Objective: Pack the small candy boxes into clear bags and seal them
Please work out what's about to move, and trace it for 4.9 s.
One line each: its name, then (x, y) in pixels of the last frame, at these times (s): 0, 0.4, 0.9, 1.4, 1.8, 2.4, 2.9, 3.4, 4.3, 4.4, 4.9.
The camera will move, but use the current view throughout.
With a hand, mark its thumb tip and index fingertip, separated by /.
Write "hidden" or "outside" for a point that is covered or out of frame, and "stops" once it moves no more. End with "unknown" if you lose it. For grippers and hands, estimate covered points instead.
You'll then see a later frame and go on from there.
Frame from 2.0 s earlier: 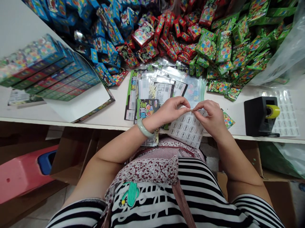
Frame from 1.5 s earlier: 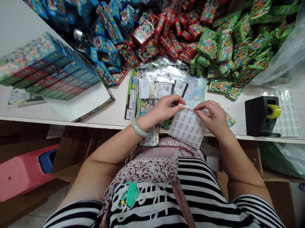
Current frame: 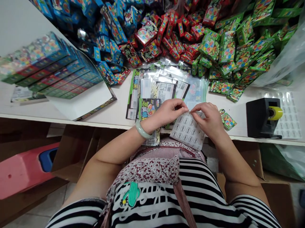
white sticker sheet: (188, 131) (187, 131) (190, 130) (193, 122) (204, 120) (223, 122) (221, 123) (230, 120) (214, 134) stops
green candy box: (227, 120) (227, 120) (227, 120) (227, 120) (227, 117) (220, 118) (224, 121) stops
clear bag filled with candy boxes: (150, 120) (150, 120) (150, 120) (150, 120) (150, 120) (150, 120) (150, 120) (150, 120) (148, 128) (146, 129) (141, 140)
left hand: (187, 109)/(186, 112) (186, 110)/(186, 110) (185, 108)/(183, 112) (183, 101)/(182, 104) (190, 93)/(190, 95) (210, 95)/(211, 95) (207, 95)/(208, 96) (213, 95)/(215, 95) (145, 107)/(146, 101) (142, 111)/(143, 106) (136, 130)/(135, 126)
right hand: (193, 112)/(192, 113) (193, 112)/(193, 113) (189, 110)/(188, 110) (204, 111)/(205, 101) (225, 122)/(230, 112) (215, 124)/(213, 116) (229, 108)/(227, 106) (253, 107)/(249, 107) (156, 110)/(150, 94) (154, 113)/(149, 97) (155, 121)/(158, 118)

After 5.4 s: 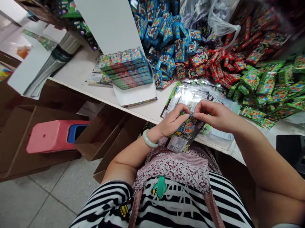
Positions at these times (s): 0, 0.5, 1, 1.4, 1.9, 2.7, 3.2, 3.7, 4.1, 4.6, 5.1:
clear bag filled with candy boxes: (185, 132) (185, 131) (180, 121) (115, 46) (115, 53) stops
clear bag with printed card: hidden hidden hidden hidden (189, 113) (195, 113) (201, 103) (195, 94) (209, 105) (200, 115) (201, 128)
left hand: (189, 115)/(189, 115) (192, 118)/(188, 114) (170, 129)/(172, 123) (111, 56)/(111, 47) (181, 111)/(179, 94) unknown
right hand: (190, 116)/(196, 117) (189, 113)/(195, 113) (198, 110)/(198, 110) (194, 110)/(196, 112) (194, 109)/(197, 93) (194, 110)/(199, 98) (203, 100)/(205, 101) (209, 97)/(209, 84) (211, 116)/(204, 108) (203, 123)/(204, 123) (203, 147)/(201, 140)

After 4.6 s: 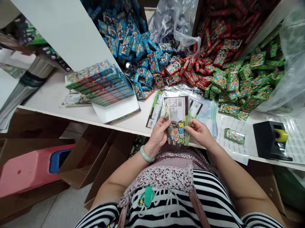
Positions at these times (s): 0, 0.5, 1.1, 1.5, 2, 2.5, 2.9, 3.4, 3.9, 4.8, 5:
clear bag with printed card: (177, 122) (181, 133) (182, 144) (180, 144) (179, 146) (184, 145) (188, 140) (190, 139) stops
left hand: (171, 119)/(169, 115) (175, 125)/(170, 108) (175, 131)/(174, 124) (178, 126)/(178, 124) (179, 124)/(177, 129) (178, 128)/(180, 127) (179, 122)/(178, 121) (179, 122)/(181, 120) stops
right hand: (182, 128)/(184, 127) (188, 150)/(186, 143) (195, 129)/(194, 126) (193, 128)/(195, 126) (189, 126)/(193, 128) (191, 130)/(190, 130) (244, 118)/(240, 116) (244, 125)/(242, 120) (241, 125)/(239, 124) stops

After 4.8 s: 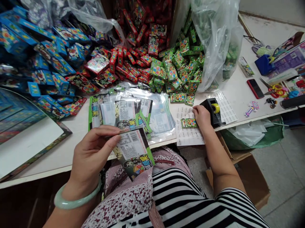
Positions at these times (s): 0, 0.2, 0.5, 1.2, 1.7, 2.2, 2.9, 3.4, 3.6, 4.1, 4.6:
clear bag with printed card: (135, 153) (135, 152) (135, 154) (135, 155) (126, 159) (128, 158) (123, 132) (115, 123) (115, 124) (118, 123) (114, 127)
green candy box: hidden hidden hidden hidden hidden hidden (193, 85) (170, 99) (159, 105) (153, 110) (143, 107)
left hand: (119, 137)/(116, 135) (119, 137)/(116, 135) (119, 138)/(116, 136) (124, 136)/(122, 136) (116, 136)/(120, 138) (125, 135)/(119, 135) (94, 125)/(87, 119) (90, 132)/(80, 128) (98, 137)/(81, 127) (127, 136)/(118, 112) (124, 138)/(112, 111)
right hand: (194, 110)/(192, 109) (194, 110)/(192, 109) (194, 111)/(191, 109) (185, 109)/(187, 109) (119, 133)/(127, 130) (122, 132)/(126, 127) (193, 89)/(195, 80) (174, 94)/(174, 91) (161, 99)/(162, 96) (155, 117)/(150, 101) (148, 118)/(138, 101)

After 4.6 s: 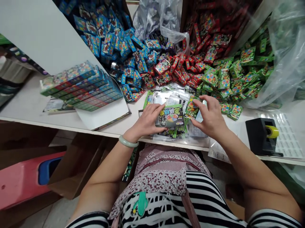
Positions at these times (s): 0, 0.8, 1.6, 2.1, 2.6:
clear bag with printed card: (163, 117) (154, 116) (149, 114) (149, 116) (152, 117)
green candy box: (192, 108) (185, 110) hidden hidden hidden
red candy box: hidden hidden (183, 78) (184, 105) (189, 104)
left hand: (166, 128)/(166, 104) (160, 128)/(155, 103) (155, 125)/(146, 100) (154, 127)/(146, 103) (157, 129)/(150, 105)
right hand: (192, 119)/(191, 101) (183, 100)/(179, 94) (185, 84)/(187, 81) (184, 109)/(181, 100) (187, 111)/(188, 96)

